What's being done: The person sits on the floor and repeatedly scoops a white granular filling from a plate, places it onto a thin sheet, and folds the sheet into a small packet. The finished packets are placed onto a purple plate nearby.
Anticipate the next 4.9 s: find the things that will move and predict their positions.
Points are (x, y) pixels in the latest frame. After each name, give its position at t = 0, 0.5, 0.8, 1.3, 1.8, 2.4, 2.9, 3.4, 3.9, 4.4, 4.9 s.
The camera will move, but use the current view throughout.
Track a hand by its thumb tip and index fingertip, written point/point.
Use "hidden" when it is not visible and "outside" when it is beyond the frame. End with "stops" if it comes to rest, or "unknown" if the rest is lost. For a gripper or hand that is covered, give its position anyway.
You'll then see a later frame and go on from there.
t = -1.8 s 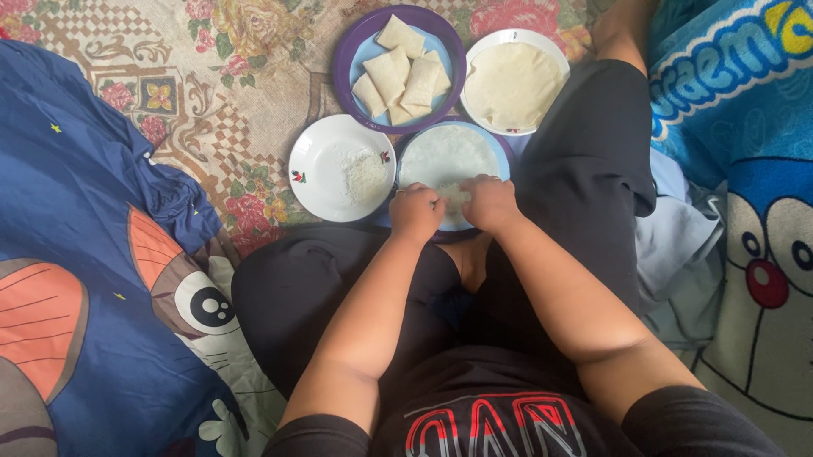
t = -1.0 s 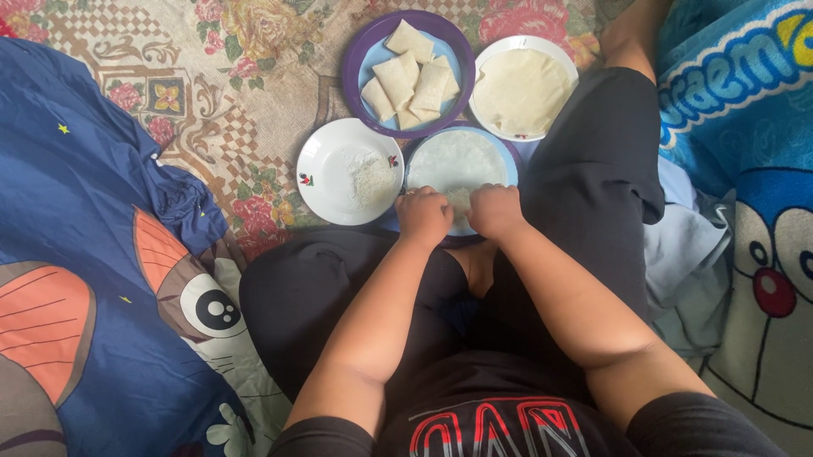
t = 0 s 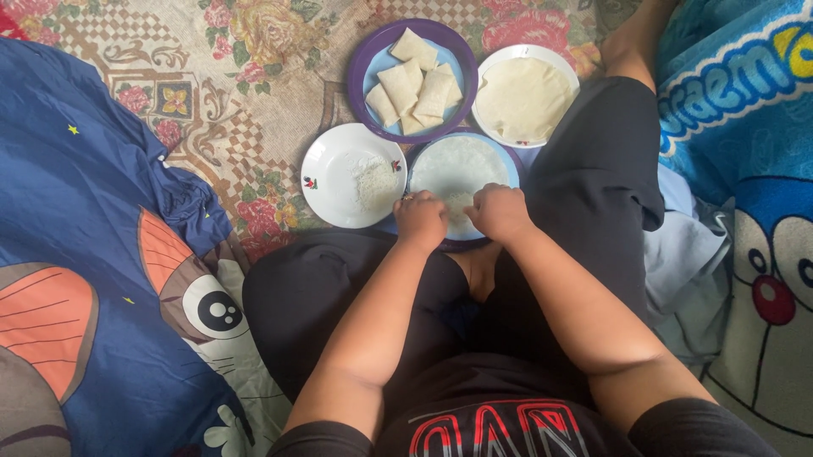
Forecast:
white grated filling: (459, 207) (406, 194) (376, 187) (377, 178) (457, 204) (460, 204) (415, 194) (379, 186) (465, 213) (459, 207) (436, 202)
left hand: (444, 211)/(444, 216) (429, 203)/(429, 210) (377, 202)/(372, 212) (368, 179)/(375, 170) (444, 207)/(451, 187) (434, 193)/(437, 183) (363, 180)/(362, 172) (369, 171)/(372, 172) (453, 209)/(457, 199) (431, 195)/(429, 199) (367, 180)/(366, 180)
right hand: (473, 207)/(478, 210) (450, 204)/(452, 205) (395, 198)/(398, 197) (382, 179)/(379, 178) (473, 201)/(470, 192) (430, 251)/(406, 270) (402, 174)/(401, 171) (373, 172)/(368, 176) (474, 202)/(466, 199) (481, 203)/(477, 195) (446, 199)/(448, 196)

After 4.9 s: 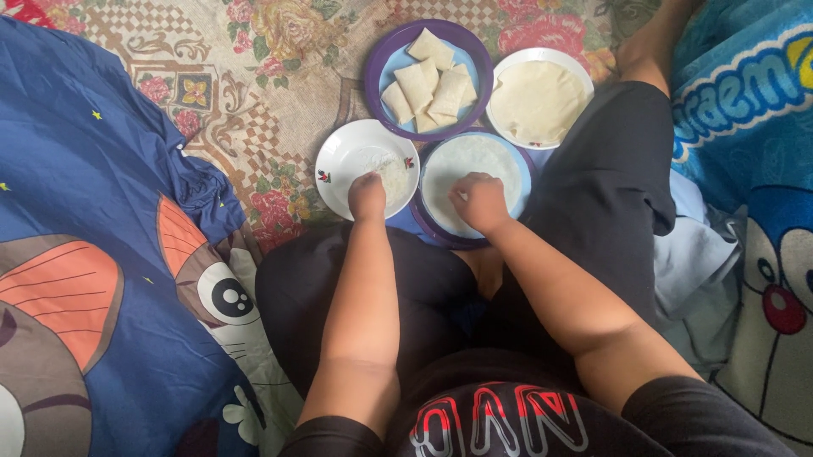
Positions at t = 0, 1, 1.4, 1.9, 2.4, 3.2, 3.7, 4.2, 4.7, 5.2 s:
white grated filling: (441, 197) (393, 183) (451, 192) (467, 207) (467, 207) (467, 205) stops
left hand: (374, 173)/(372, 174) (373, 160)/(388, 165) (440, 185)/(443, 177) (455, 209)/(459, 198) (447, 204)/(452, 195) (450, 202)/(456, 194) (457, 209)/(461, 198) (453, 204)/(449, 185) (449, 197)/(451, 199) (381, 163)/(377, 159)
right hand: (452, 193)/(454, 191) (381, 180)/(375, 177) (454, 189)/(451, 184) (477, 194)/(468, 188) (492, 200)/(485, 195) (484, 200)/(483, 193) (480, 204)/(473, 199) (483, 202)/(482, 192) (488, 196)/(479, 194) (434, 180)/(432, 175)

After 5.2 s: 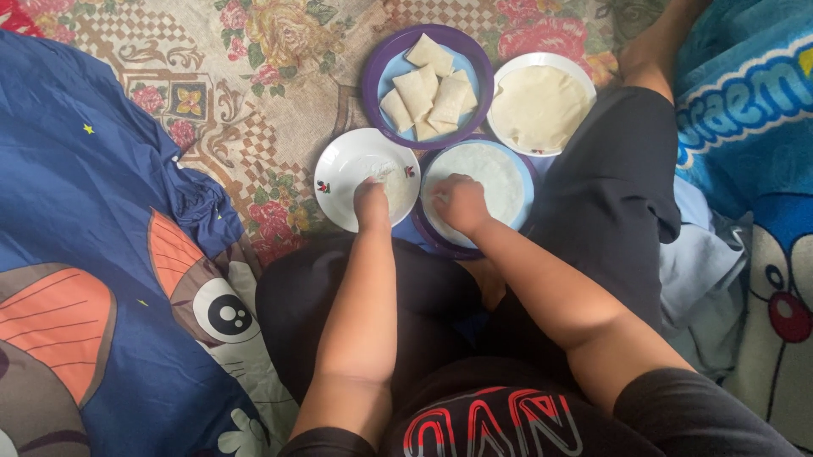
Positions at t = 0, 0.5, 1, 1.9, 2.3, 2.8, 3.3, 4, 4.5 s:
white grated filling: (468, 216) (467, 213) (407, 179) (473, 220) (475, 220) (477, 221) (476, 219) (474, 218) (468, 217)
left hand: (381, 183)/(377, 177) (373, 182)/(378, 190) (383, 173)/(404, 174) (454, 227)/(460, 215) (451, 222)/(453, 213) (455, 227)/(455, 217) (460, 232)/(458, 229) (461, 222)/(467, 211) (402, 189)/(400, 180)
right hand: (436, 198)/(434, 192) (398, 194)/(400, 190) (406, 183)/(405, 183) (491, 211)/(486, 202) (498, 217)/(491, 204) (503, 215)/(496, 206) (498, 230)/(502, 232) (485, 214)/(488, 205) (473, 204)/(475, 201)

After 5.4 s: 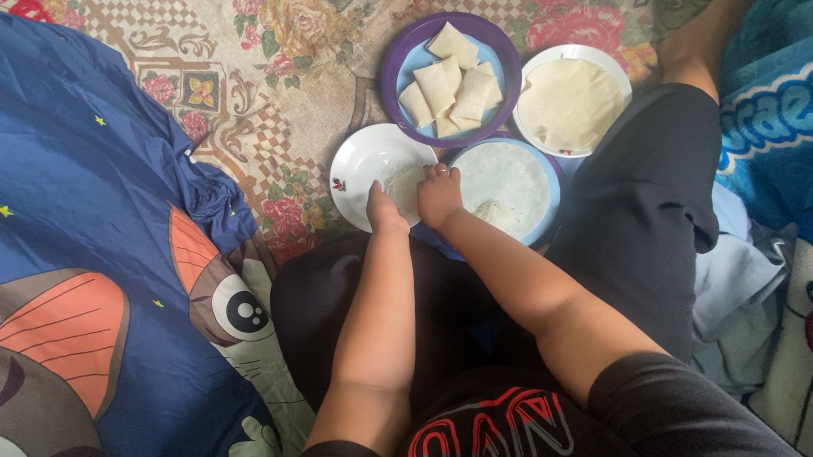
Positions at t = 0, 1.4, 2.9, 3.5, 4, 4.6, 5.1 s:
left hand: (377, 162)/(384, 183) (476, 209)/(481, 195) (471, 221)/(472, 203) (474, 216)/(482, 204) (483, 228)/(488, 208) (462, 211)/(464, 206) (404, 180)/(387, 186)
right hand: (421, 197)/(427, 187) (520, 212)/(516, 205) (525, 221)/(518, 216) (518, 215)/(510, 208) (515, 216)/(502, 205) (501, 209)/(502, 207) (444, 201)/(445, 196)

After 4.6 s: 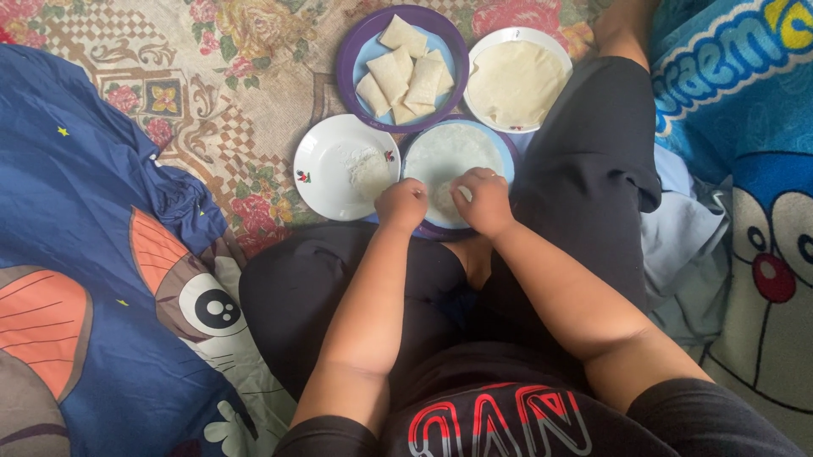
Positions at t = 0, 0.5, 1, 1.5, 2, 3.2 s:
white grated filling: (445, 199) (445, 199) (445, 199) (351, 172) (443, 202) (461, 206)
left hand: (420, 195)/(423, 190) (360, 168)/(347, 176) (343, 165)/(339, 181) (318, 177)/(343, 174) (353, 151)/(387, 147) (448, 201)/(453, 196)
right hand: (453, 187)/(455, 186) (402, 186)/(403, 182) (382, 181)/(389, 181) (357, 170)/(353, 167) (418, 167)/(417, 167) (470, 197)/(461, 192)

